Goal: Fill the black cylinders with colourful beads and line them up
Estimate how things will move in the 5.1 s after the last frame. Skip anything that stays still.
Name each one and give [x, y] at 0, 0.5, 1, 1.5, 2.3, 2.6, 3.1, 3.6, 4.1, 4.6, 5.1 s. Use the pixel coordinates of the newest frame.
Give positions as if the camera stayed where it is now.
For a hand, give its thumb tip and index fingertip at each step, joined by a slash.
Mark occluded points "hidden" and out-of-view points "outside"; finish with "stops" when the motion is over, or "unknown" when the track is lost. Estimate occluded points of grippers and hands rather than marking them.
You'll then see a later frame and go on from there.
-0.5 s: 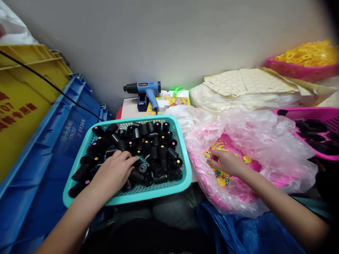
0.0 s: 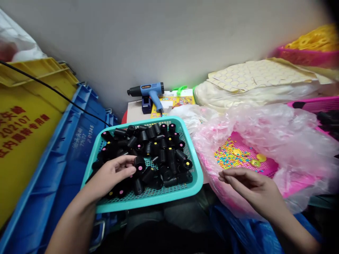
small pink bead: [220, 174] [166, 187] [164, 186] [169, 188] [162, 185] [162, 186] [164, 187] [165, 188] [170, 185] [167, 186] hidden
left hand: [136, 167]/[137, 160] [140, 157]/[141, 159] [143, 157]/[143, 157] [143, 160]/[144, 153] [140, 165]/[141, 172] [139, 149]/[131, 150] [132, 153]/[139, 153] [134, 156]/[137, 150] [133, 174]/[136, 158] [122, 145]/[125, 144] [131, 146]/[124, 148]
right hand: [223, 177]/[220, 175] [174, 193]/[166, 192] [170, 191]/[162, 192] [169, 191]/[164, 184] [168, 188]/[163, 188] [168, 189]/[163, 190] [170, 191]/[164, 191] [171, 192]/[165, 193] [172, 188]/[169, 187] [171, 187]/[168, 188] [171, 187]/[167, 190]

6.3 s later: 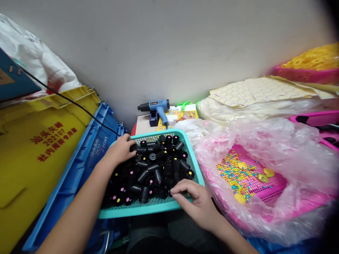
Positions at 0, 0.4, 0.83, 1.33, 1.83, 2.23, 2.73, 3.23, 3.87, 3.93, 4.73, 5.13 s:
black cylinder with yellow bead: [132, 147] [125, 149] hidden hidden hidden hidden hidden hidden hidden hidden hidden hidden
left hand: [135, 151]/[136, 146] [120, 145]/[128, 147] [146, 148]/[151, 145] [137, 144]/[126, 154] [159, 140]/[152, 147] [151, 147]/[151, 141] [127, 167]/[123, 158] [165, 170]/[167, 154] [132, 163]/[131, 158] [128, 161]/[128, 156] [138, 155]/[141, 150] [135, 163]/[138, 154]

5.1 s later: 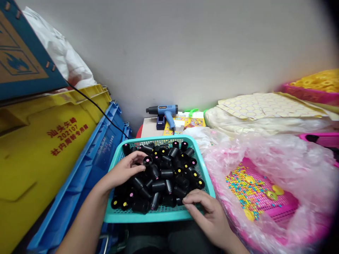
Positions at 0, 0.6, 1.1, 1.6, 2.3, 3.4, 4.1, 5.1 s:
left hand: [147, 166]/[149, 157] [139, 171]/[141, 164] [140, 164]/[145, 156] [131, 153]/[132, 154] [135, 155]/[139, 147] [137, 165]/[141, 156] [143, 155]/[140, 156] [140, 179]/[140, 159]

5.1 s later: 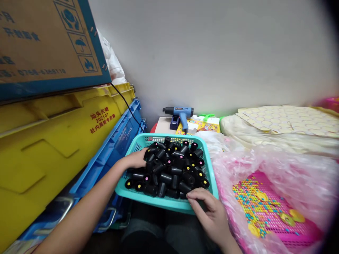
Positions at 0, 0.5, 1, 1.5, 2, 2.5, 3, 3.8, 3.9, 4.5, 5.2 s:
left hand: [149, 166]/[152, 151] [149, 150]/[154, 146] [146, 157]/[147, 152] [141, 165]/[139, 166] [144, 168]/[146, 154] [146, 168]/[145, 172] [148, 165]/[151, 163] [164, 193]/[174, 190] [166, 186]/[169, 183] [165, 166]/[169, 171] [182, 186]/[180, 178]
right hand: [192, 199]/[189, 199] [193, 199]/[189, 200] [191, 198]/[188, 197] [189, 196]/[185, 196] [189, 196]/[185, 195] [189, 196]/[185, 195] [189, 196]/[185, 195] [195, 195]/[194, 193] [194, 196]/[194, 194] [195, 196]/[193, 195] [197, 189]/[196, 187]

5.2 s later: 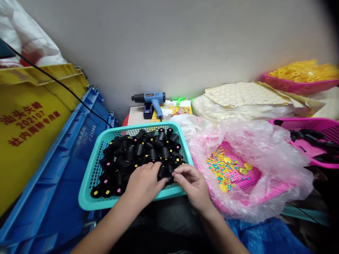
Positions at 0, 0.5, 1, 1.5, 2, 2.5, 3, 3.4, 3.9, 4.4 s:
left hand: [162, 176]/[159, 168] [153, 179]/[158, 173] [160, 180]/[165, 174] [164, 175]/[163, 179] [173, 173]/[176, 171] [163, 177]/[175, 177] [166, 167]/[168, 164] [165, 163]/[165, 160] [157, 159]/[162, 157] [172, 163]/[170, 157]
right hand: [175, 176]/[174, 174] [192, 166]/[191, 165] [201, 171]/[200, 170] [197, 174]/[196, 172] [192, 175]/[191, 173] [196, 172]/[195, 169] [195, 171]/[193, 170] [192, 173]/[191, 172] [192, 174]/[191, 172] [194, 172]/[194, 172]

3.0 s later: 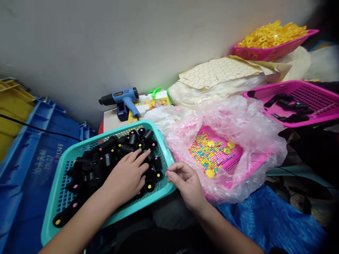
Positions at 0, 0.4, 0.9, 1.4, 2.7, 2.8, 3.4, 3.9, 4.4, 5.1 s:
black cylinder: hidden hidden hidden hidden [147, 198] [148, 196] [148, 199] [149, 200] [139, 204] [143, 194]
black cylinder with yellow bead: hidden hidden hidden hidden hidden hidden hidden [125, 192] [116, 208] hidden
left hand: [143, 173]/[147, 167] [140, 169]/[141, 165] [131, 167]/[138, 162] [150, 165]/[148, 159] [131, 195]/[130, 187] [128, 191]/[128, 182] [127, 191]/[126, 188] [122, 194]/[121, 192] [108, 219]/[117, 201] [123, 179]/[117, 178]
right hand: [167, 173]/[167, 171] [165, 175]/[165, 174] [165, 176]/[164, 174] [168, 174]/[168, 173] [154, 188]/[147, 190] [155, 187]/[148, 190] [156, 189]/[148, 191] [157, 189]/[150, 192] [147, 190]/[141, 192] [150, 183]/[144, 185]

